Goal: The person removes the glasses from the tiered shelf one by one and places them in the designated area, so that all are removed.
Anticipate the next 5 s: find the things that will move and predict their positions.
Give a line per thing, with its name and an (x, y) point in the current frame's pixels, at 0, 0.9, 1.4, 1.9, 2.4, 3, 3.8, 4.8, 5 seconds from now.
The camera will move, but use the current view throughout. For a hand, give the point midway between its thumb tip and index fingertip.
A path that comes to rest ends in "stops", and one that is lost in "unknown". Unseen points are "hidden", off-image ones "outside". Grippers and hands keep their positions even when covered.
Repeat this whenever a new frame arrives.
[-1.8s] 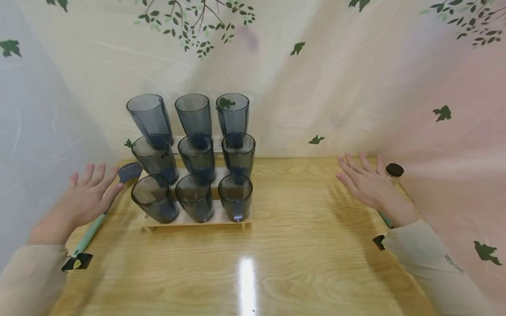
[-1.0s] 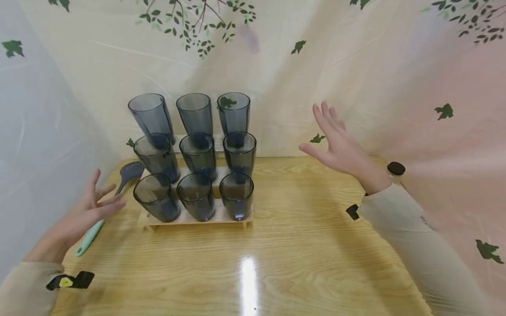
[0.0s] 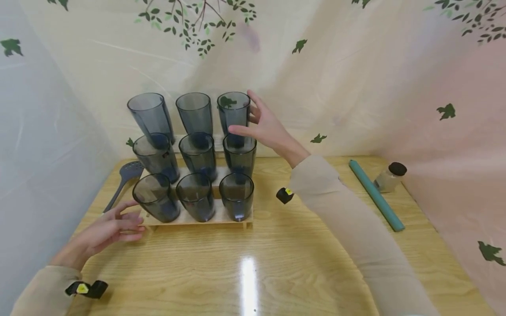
smoky blue drinking glass: (234, 114) (234, 114) (233, 115) (233, 114) (245, 102) (300, 95) (343, 131) (342, 156) (342, 158)
right hand: (241, 107) (236, 109) (236, 109) (236, 107) (253, 90) (311, 85) (351, 124) (352, 149) (353, 151)

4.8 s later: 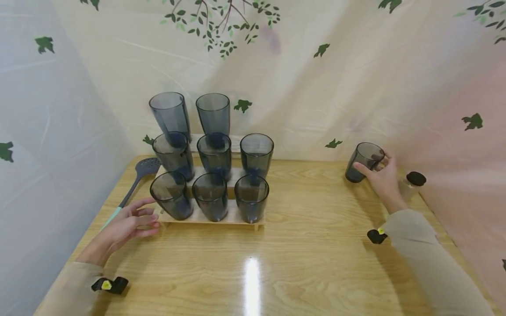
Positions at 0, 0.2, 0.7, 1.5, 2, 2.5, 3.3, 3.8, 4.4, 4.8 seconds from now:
smoky blue drinking glass: (214, 116) (214, 116) (214, 116) (214, 116) (214, 116) (214, 116) (214, 116) (213, 115) (217, 115) (238, 113)
right hand: (370, 156) (370, 158) (372, 160) (372, 159) (359, 120) (288, 101) (221, 104) (214, 106) (217, 104) (239, 98)

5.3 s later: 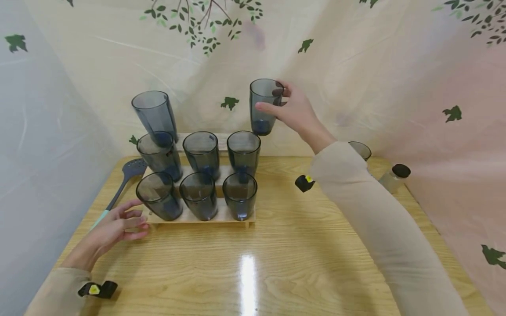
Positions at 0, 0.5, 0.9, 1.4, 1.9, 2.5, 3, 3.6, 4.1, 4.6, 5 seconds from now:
smoky blue drinking glass: (265, 106) (288, 114) (302, 128) (315, 146) (321, 155) (318, 160) (317, 161) (315, 161) (312, 158) stops
right hand: (267, 92) (292, 101) (307, 116) (322, 137) (329, 146) (325, 151) (325, 152) (324, 153) (326, 140) (302, 99) (248, 74)

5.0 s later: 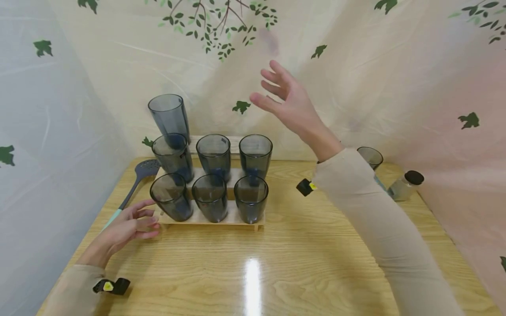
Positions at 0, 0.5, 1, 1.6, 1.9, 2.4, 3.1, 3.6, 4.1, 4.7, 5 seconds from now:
smoky blue drinking glass: (170, 118) (170, 118) (170, 118) (170, 119) (170, 118) (170, 118) (195, 107) (240, 105) (285, 118) (306, 139) (303, 147)
right hand: (262, 79) (202, 83) (181, 100) (172, 110) (170, 111) (170, 111) (196, 95) (242, 98) (287, 113) (307, 135) (306, 142)

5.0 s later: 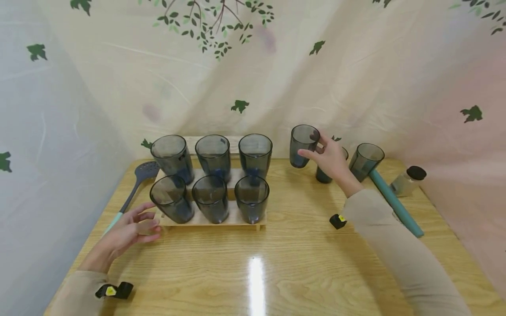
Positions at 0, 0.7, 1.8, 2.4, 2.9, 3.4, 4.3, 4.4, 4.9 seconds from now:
smoky blue drinking glass: (303, 146) (297, 157) stops
right hand: (306, 140) (301, 150) (300, 155) (302, 154) (278, 146) (256, 150) stops

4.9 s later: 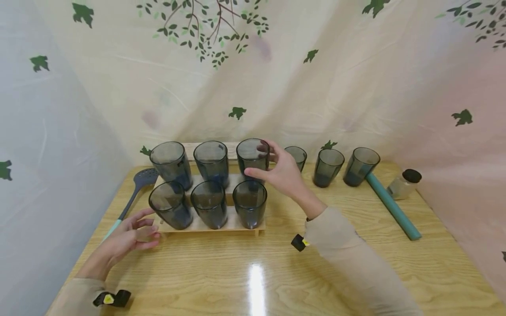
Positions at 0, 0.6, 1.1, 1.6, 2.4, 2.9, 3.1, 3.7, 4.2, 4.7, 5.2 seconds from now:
smoky blue drinking glass: (254, 161) (288, 154) (328, 158) (357, 171) (371, 188) stops
right hand: (255, 153) (289, 141) (329, 146) (360, 161) (378, 180) (380, 183) (380, 184) (379, 185) (381, 173) (326, 156) (265, 148)

